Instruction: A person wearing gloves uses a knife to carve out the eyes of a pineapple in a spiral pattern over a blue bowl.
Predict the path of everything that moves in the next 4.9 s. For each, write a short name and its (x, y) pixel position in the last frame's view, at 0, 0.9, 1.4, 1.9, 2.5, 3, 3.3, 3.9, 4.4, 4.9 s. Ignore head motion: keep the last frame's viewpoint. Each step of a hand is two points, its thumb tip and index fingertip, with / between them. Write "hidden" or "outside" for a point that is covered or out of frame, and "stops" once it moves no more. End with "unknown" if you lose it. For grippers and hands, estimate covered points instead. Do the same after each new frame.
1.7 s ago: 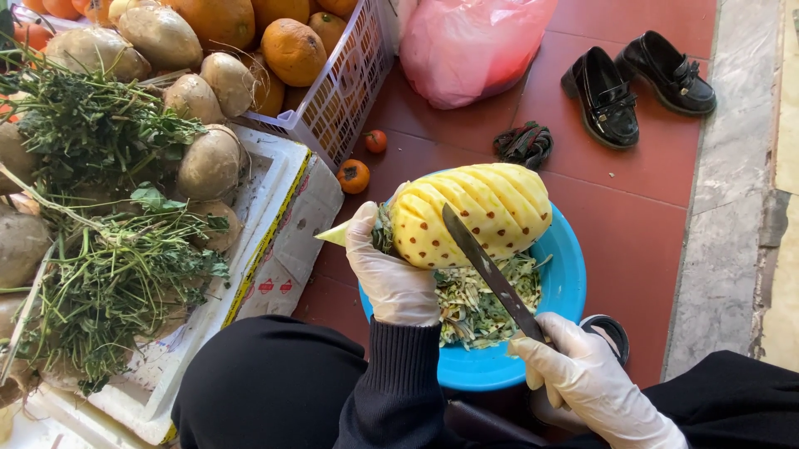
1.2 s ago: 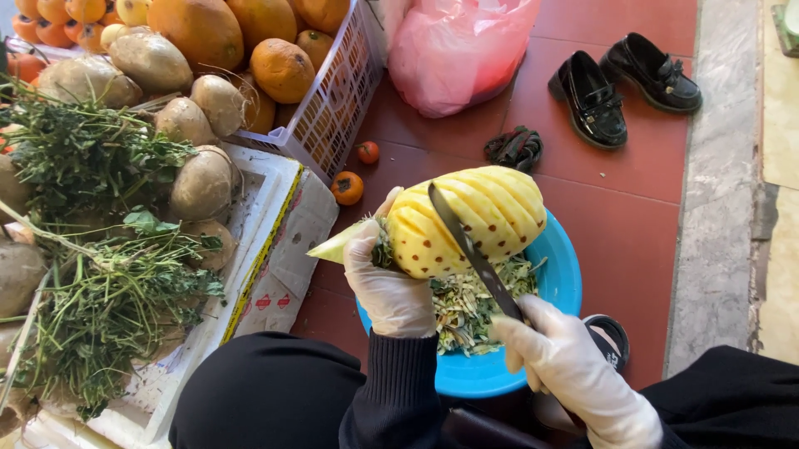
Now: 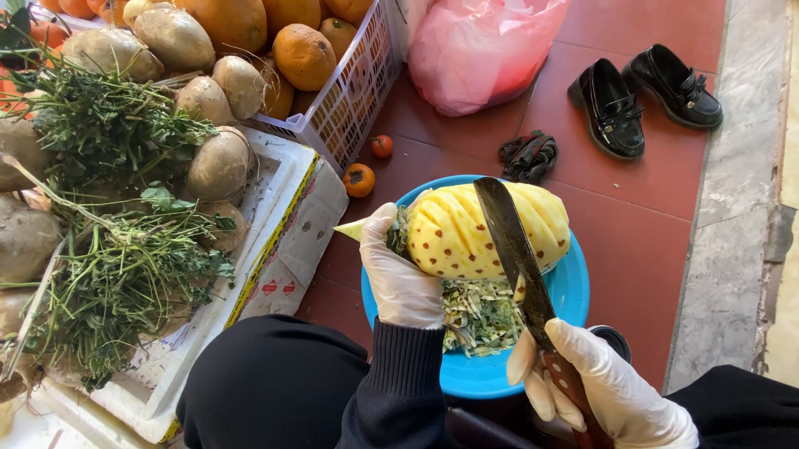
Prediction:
peeled yellow pineapple: (481, 229) (472, 231) (479, 227) (486, 228) (484, 228) (482, 227) (487, 229) (465, 223) (455, 222) (458, 220)
knife with wooden handle: (533, 303) (504, 309) (490, 311) (488, 293) (511, 305) (508, 304) (513, 293) (495, 306) stops
left hand: (384, 219)/(391, 210) (394, 223)/(409, 201) (395, 223)/(412, 202) (410, 225)/(426, 197) (399, 220)/(402, 207) (401, 217)/(411, 202) (419, 216)/(435, 196) (410, 215)/(397, 203) (406, 210)/(399, 200) (419, 214)/(407, 196)
right hand: (552, 314)/(516, 370) (518, 356)/(509, 367) (497, 353)/(494, 351) (495, 332)/(488, 341) (532, 316)/(495, 366) (527, 315)/(494, 360) (531, 303)/(493, 346) (508, 348)/(501, 364) (504, 346)/(495, 369) (500, 329)/(488, 355)

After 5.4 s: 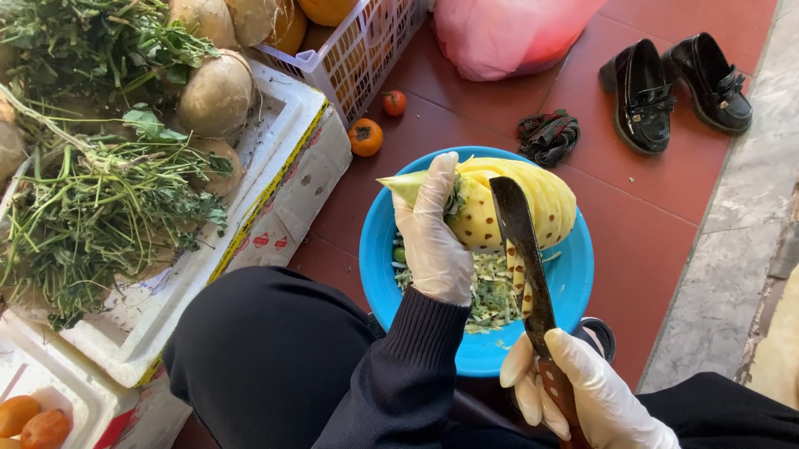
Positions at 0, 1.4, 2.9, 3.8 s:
knife with wooden handle: (536, 303) (517, 305) (529, 312) (548, 300)
left hand: (441, 169)/(436, 166) (433, 173)/(424, 161) (390, 176)/(419, 168) (395, 175)/(421, 180)
right hand: (557, 325)/(513, 379) (541, 337)/(511, 377) (548, 352)/(524, 369) (549, 341)/(548, 353)

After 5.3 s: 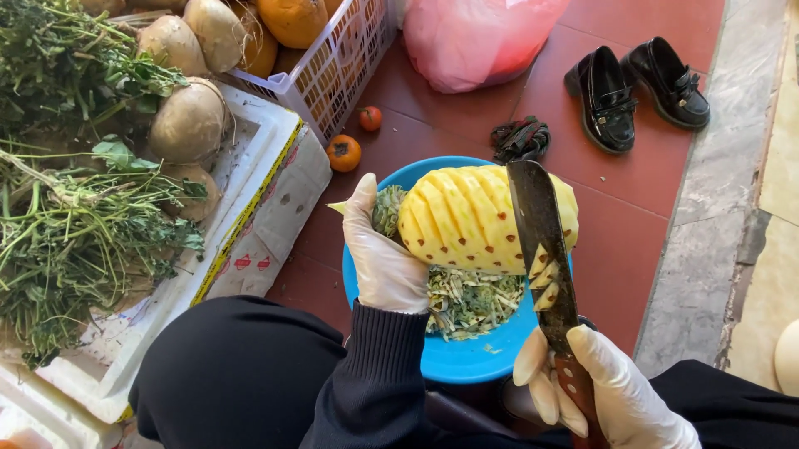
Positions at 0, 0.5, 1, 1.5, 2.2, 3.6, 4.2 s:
knife with wooden handle: (553, 299) (551, 298) (549, 286) (588, 301) (544, 304) (544, 291) (582, 307)
left hand: (366, 186)/(386, 195) (367, 185)/(386, 192) (379, 185)/(396, 190) (362, 190)/(381, 193) (369, 185)/(387, 196) (385, 189)/(415, 180) (378, 184)/(394, 189)
right hand: (587, 323)/(530, 360) (578, 326)/(533, 341) (569, 301)/(520, 343) (594, 338)/(553, 355) (555, 357)/(554, 343) (553, 346)/(535, 339) (615, 327)/(550, 374)

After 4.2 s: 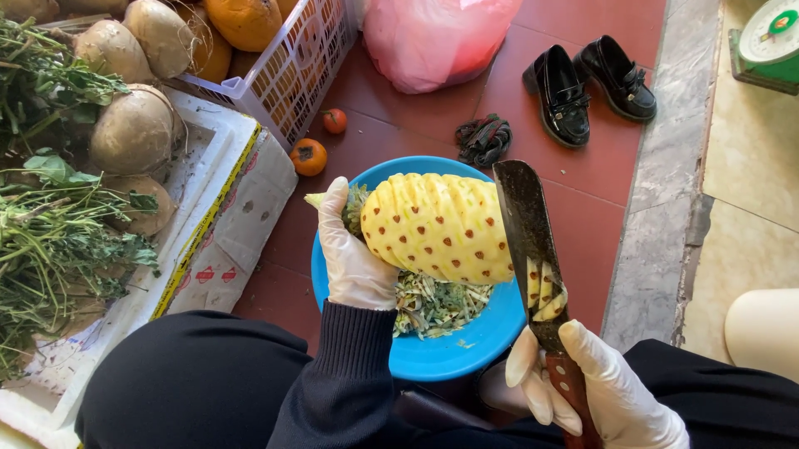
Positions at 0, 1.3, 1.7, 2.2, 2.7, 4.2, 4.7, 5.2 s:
peeled yellow pineapple: (437, 226) (427, 228) (426, 231) (425, 240) (439, 251) (429, 252) (427, 225) (418, 221)
knife with wooden handle: (546, 299) (557, 312) (512, 308) (503, 318) (508, 302) (550, 320) (526, 319) (528, 319)
left hand: (339, 188)/(356, 193) (321, 197)/(371, 175) (323, 203)/(370, 181) (325, 198)/(371, 183) (338, 202)/(381, 190) (342, 193)/(389, 182) (324, 197)/(372, 177) (320, 202)/(345, 175)
right hand: (577, 316)/(520, 368) (564, 351)/(534, 365) (526, 362)/(514, 369) (525, 373)/(513, 380) (531, 358)/(507, 372) (580, 356)/(529, 421) (558, 359)/(518, 407) (559, 351)/(519, 402)

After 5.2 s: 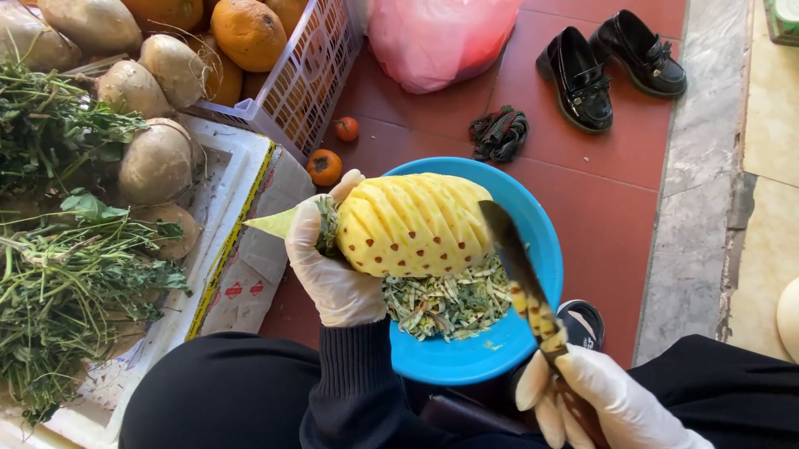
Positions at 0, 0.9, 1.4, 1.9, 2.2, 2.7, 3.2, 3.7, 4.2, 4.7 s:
peeled yellow pineapple: (412, 224) (403, 221) (410, 224) (410, 226) (418, 226) (420, 228) (422, 228) (433, 234) (417, 223) (426, 223)
knife with wooden handle: (537, 314) (516, 304) (490, 299) (487, 301) (484, 285) (520, 300) (514, 302) (516, 301) (541, 312) (513, 307)
left hand: (312, 215)/(337, 185) (295, 214)/(312, 202) (302, 214)/(319, 205) (302, 215)/(317, 196) (306, 215)/(353, 186) (311, 208)/(327, 208) (314, 202)/(327, 202) (325, 203)/(344, 197) (314, 209)/(330, 206) (327, 209)/(344, 209)
right hand: (570, 346)/(532, 400) (536, 355)/(522, 362) (503, 346)/(510, 355) (500, 348)/(507, 361) (500, 334)/(495, 352) (540, 322)/(504, 373) (539, 318)/(504, 373) (537, 313)/(500, 372) (553, 345)/(529, 359) (522, 352)/(526, 346)

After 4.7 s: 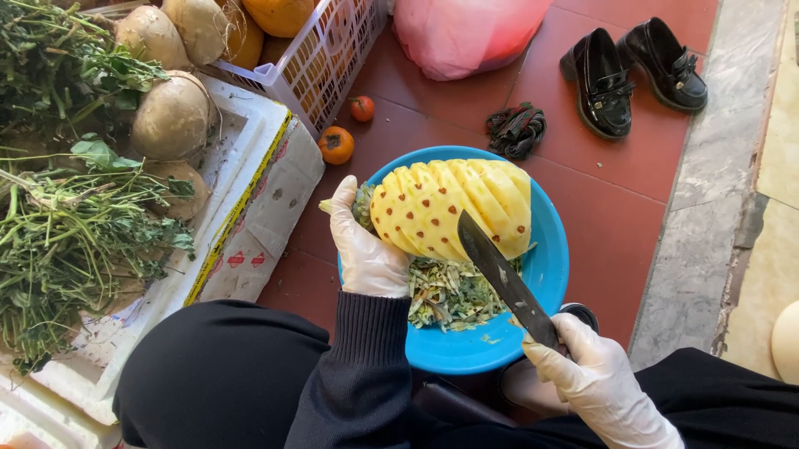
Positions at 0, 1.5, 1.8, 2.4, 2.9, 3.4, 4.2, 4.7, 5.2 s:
peeled yellow pineapple: (447, 210) (445, 208) (442, 205) (450, 217) (453, 225) (459, 228) (416, 187) (430, 190) (510, 231)
knife with wooden handle: (522, 303) (570, 299) (541, 301) (522, 282) (570, 323) (566, 324) (535, 280) (628, 343) (619, 239)
left hand: (349, 183)/(365, 186) (345, 175)/(359, 180) (342, 183)/(357, 184) (356, 183)/(366, 190) (370, 170)/(380, 179) (369, 180)/(380, 183) (319, 168)/(320, 150) (333, 164)/(339, 152) (421, 169)/(426, 174)
right hand: (527, 347)/(530, 342) (586, 314)/(540, 363) (555, 352)/(549, 356) (539, 333)/(537, 349) (595, 337)/(553, 395) (588, 337)/(552, 396) (544, 301)/(558, 263) (652, 367)/(634, 335) (633, 261)/(587, 223)

